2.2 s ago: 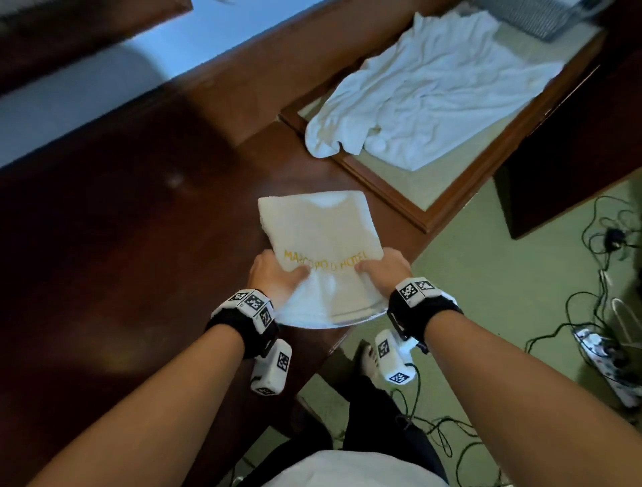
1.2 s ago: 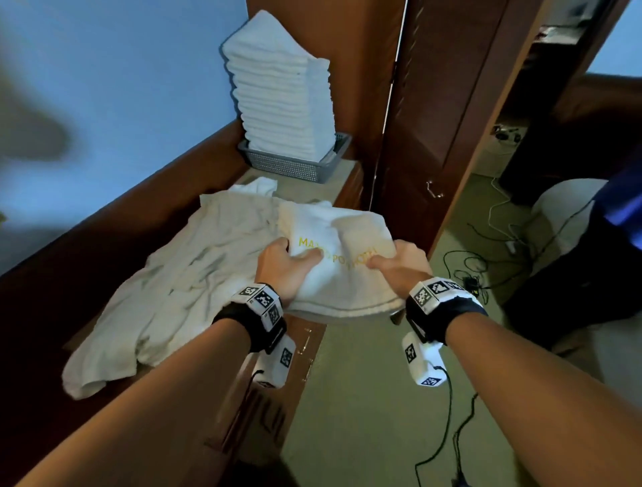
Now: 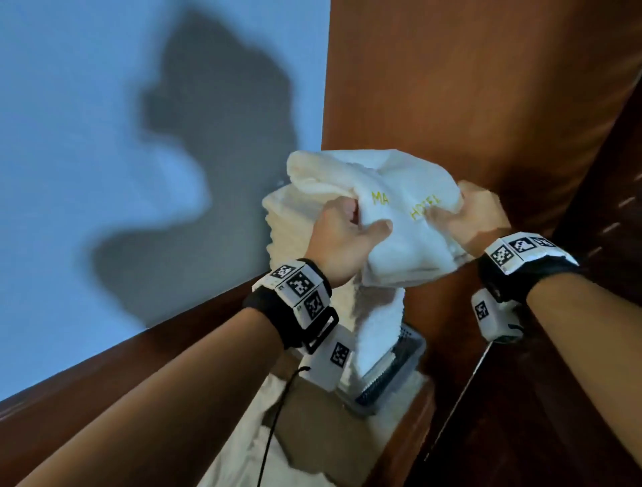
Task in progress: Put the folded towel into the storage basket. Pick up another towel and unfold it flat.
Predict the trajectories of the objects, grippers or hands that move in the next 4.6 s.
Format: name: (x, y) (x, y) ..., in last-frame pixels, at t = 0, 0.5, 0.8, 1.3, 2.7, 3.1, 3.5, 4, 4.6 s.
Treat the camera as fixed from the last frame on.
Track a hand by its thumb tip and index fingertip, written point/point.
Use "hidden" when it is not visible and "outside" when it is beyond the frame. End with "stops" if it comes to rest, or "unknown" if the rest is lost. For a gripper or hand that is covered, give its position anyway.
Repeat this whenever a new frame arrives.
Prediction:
folded white hotel towel: (391, 209) (338, 195) (341, 194) (334, 194) (304, 192) stops
large white hotel towel: (256, 447) (256, 447) (256, 447) (256, 447) (256, 447) (256, 447) (256, 447) outside hidden
left hand: (396, 220)/(373, 226) (341, 223)/(326, 222) (339, 218)/(318, 221) (322, 204)/(304, 187) (101, 414)/(89, 418) outside outside outside unknown
right hand: (426, 210)/(446, 208) (373, 210)/(375, 203) (377, 211)/(378, 200) (339, 215)/(333, 203) (298, 326)/(302, 333) outside outside outside outside

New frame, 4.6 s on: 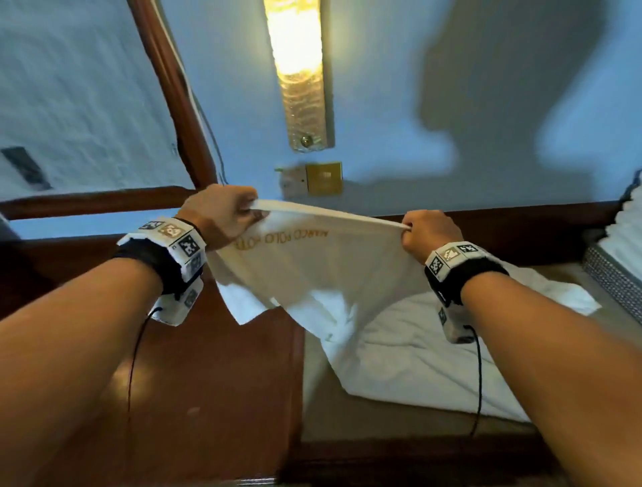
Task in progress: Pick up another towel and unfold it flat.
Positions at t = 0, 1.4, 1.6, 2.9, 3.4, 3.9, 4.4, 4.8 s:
large white hotel towel: (361, 306) (196, 389) (218, 371) (322, 317) (211, 370) outside outside outside
left hand: (267, 210)/(249, 215) (125, 215)/(105, 244) (69, 214)/(60, 251) (334, 149)/(348, 186) (15, 152)/(83, 206) outside outside outside
right hand: (406, 230)/(404, 233) (234, 257)/(250, 269) (328, 292)/(326, 296) (347, 135)/(377, 164) (371, 317)/(355, 335) outside (126, 424)/(115, 438) outside

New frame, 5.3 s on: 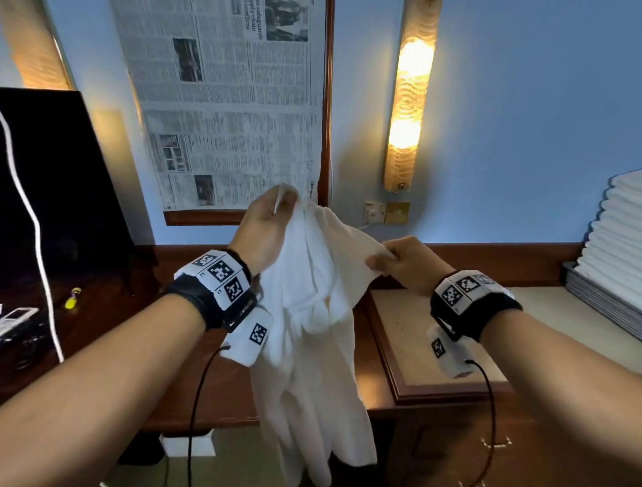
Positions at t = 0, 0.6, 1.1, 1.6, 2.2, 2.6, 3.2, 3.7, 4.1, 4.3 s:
large white hotel towel: (313, 331) (313, 330) (310, 221) (286, 227) (312, 297) (320, 298) (298, 327) (280, 341) (245, 341) (240, 358)
left hand: (298, 195)/(301, 211) (288, 152)/(291, 168) (286, 39)/(289, 48) (292, 54)/(275, 76) (306, 169)/(287, 186) (294, 171)/(285, 190) (229, 184)/(235, 198) (286, 238)/(285, 250) (226, 226)/(219, 244) (203, 228)/(203, 244)
right hand: (368, 261)/(379, 272) (344, 126)/(338, 136) (305, 23)/(305, 50) (292, 54)/(276, 75) (300, 151)/(310, 160) (335, 269)/(345, 279) (426, 361)/(428, 365) (285, 257)/(298, 273) (292, 356)/(301, 373) (341, 420)/(346, 434)

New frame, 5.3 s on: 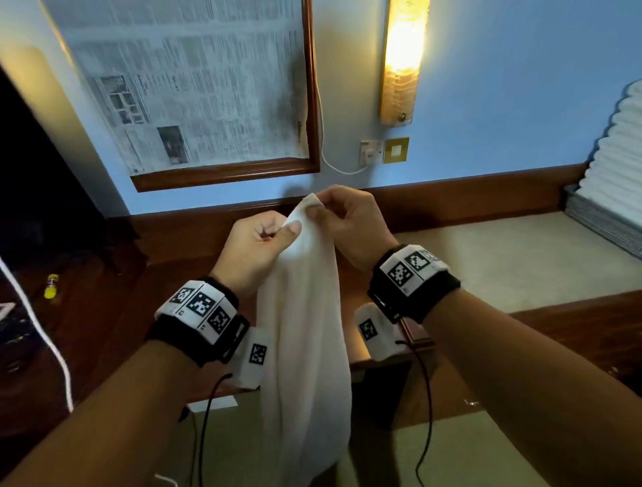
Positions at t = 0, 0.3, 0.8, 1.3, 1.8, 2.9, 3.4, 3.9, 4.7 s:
large white hotel towel: (304, 341) (362, 291) (382, 303) (353, 273) (313, 292) (239, 372) (261, 374) (256, 319) (275, 306)
left hand: (301, 225)/(284, 248) (329, 250)/(323, 256) (359, 221)/(352, 237) (336, 242)/(327, 251) (243, 315)/(230, 330) unknown
right hand: (311, 207)/(308, 210) (341, 128)/(344, 137) (381, 195)/(380, 197) (356, 164)/(356, 167) (348, 157)/(343, 158) (426, 285)/(427, 284) (431, 299)/(428, 285) (390, 246)/(396, 235) (325, 291)/(332, 279)

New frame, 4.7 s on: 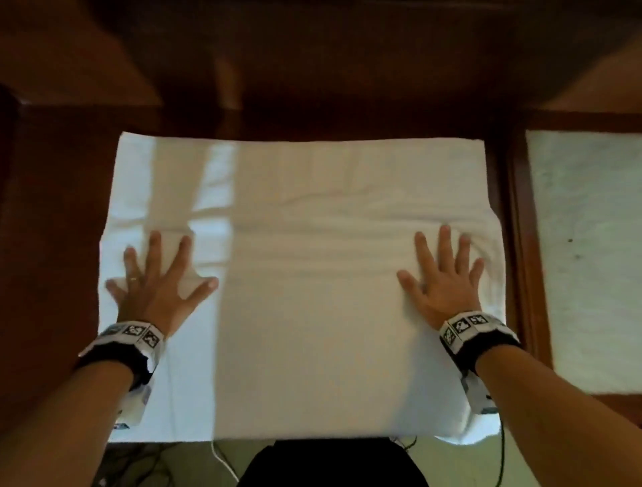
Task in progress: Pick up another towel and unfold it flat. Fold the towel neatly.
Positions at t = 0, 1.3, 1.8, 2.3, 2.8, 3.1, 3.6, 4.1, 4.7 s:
large white hotel towel: (301, 286) (296, 263) (290, 253) (287, 279) (296, 297) (296, 317) (292, 326) (300, 261) (301, 279)
left hand: (216, 285)/(190, 240) (218, 278)/(192, 239) (228, 324)/(202, 280) (209, 447)/(183, 378) (159, 458)/(175, 421) (116, 460)/(131, 472) (72, 365)/(70, 390) (121, 268)/(134, 270) (215, 373)/(201, 324)
right hand: (404, 275)/(420, 237) (383, 273)/(410, 237) (383, 328)/(408, 288) (399, 424)/(425, 364) (458, 441)/(437, 399) (471, 459)/(458, 442) (517, 367)/(500, 362) (474, 259)/(464, 250) (382, 346)/(402, 307)

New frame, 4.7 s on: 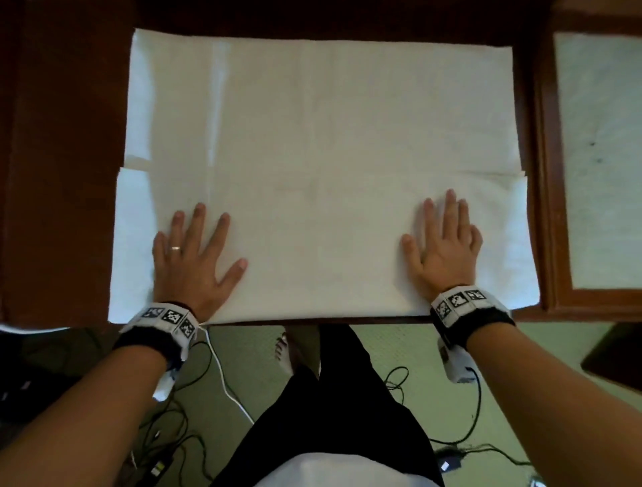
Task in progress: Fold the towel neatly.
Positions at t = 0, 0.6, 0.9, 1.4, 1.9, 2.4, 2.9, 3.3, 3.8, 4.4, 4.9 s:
large white hotel towel: (323, 181) (315, 180) (324, 180) (334, 180) (311, 182) (314, 202) (318, 204) (316, 203) (320, 182) (312, 241) (312, 222)
left hand: (242, 262)/(224, 219) (270, 269)/(253, 226) (307, 268)/(302, 225) (187, 224)/(151, 195) (247, 286)/(232, 244) (235, 288)/(212, 254) (235, 133)/(222, 125) (223, 92)/(221, 58) (211, 50)/(189, 44) (179, 274)/(180, 263) (207, 274)/(221, 238)
right hand: (406, 238)/(424, 205) (463, 227)/(481, 195) (361, 242)/(371, 203) (352, 240)/(364, 201) (469, 269)/(495, 243) (415, 290)/(428, 255) (410, 140)/(407, 127) (429, 86)/(425, 56) (453, 48)/(454, 43) (477, 280)/(481, 270) (475, 282)/(463, 234)

